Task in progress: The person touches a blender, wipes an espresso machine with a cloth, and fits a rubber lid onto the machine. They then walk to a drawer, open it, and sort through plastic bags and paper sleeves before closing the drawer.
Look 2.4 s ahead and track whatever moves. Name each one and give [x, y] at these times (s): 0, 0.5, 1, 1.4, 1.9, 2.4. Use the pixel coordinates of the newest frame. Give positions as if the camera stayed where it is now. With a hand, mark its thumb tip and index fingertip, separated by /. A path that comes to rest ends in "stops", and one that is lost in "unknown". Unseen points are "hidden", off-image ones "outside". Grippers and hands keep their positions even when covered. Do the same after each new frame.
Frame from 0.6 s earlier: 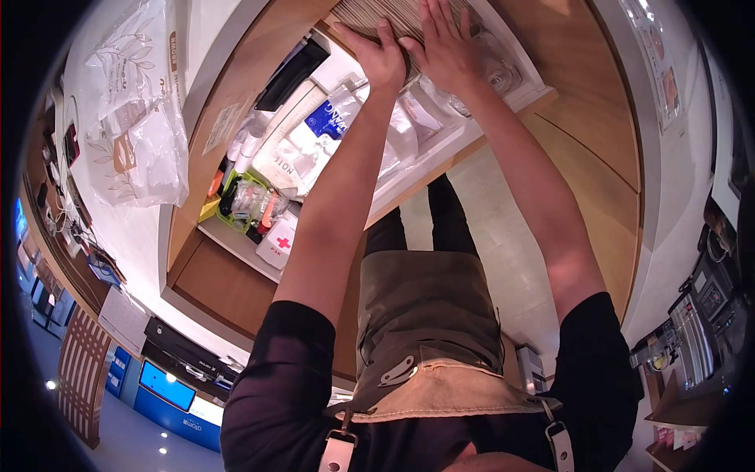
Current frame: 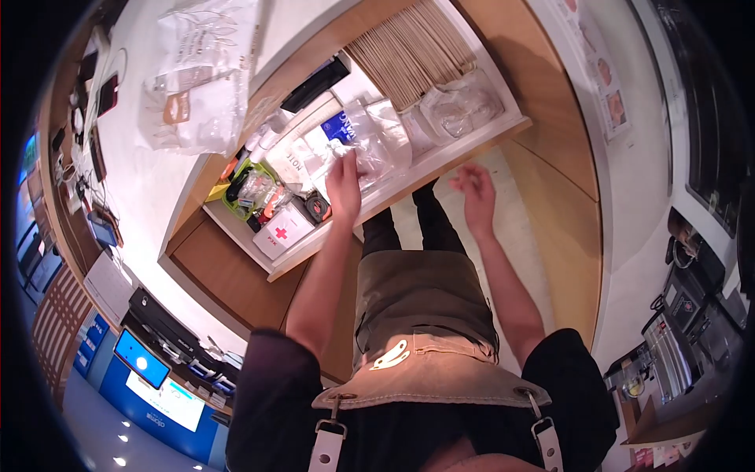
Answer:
white printed plastic bag: [198, 80] [198, 80] [232, 89] [514, 302] [486, 453] [536, 456]
wooden drawer with white interior: [366, 147] [338, 183] [289, 194] [422, 271] hidden hidden
left hand: [356, 155]/[364, 155] [333, 225]/[348, 215] [240, 187]/[276, 157] [496, 300]/[511, 281] [486, 443]/[497, 437] [541, 451]/[536, 454]
right hand: [461, 171]/[461, 164] [422, 183]/[418, 177] [285, 123]/[285, 109] [431, 332]/[447, 318] [491, 443]/[498, 445] [530, 447]/[531, 442]

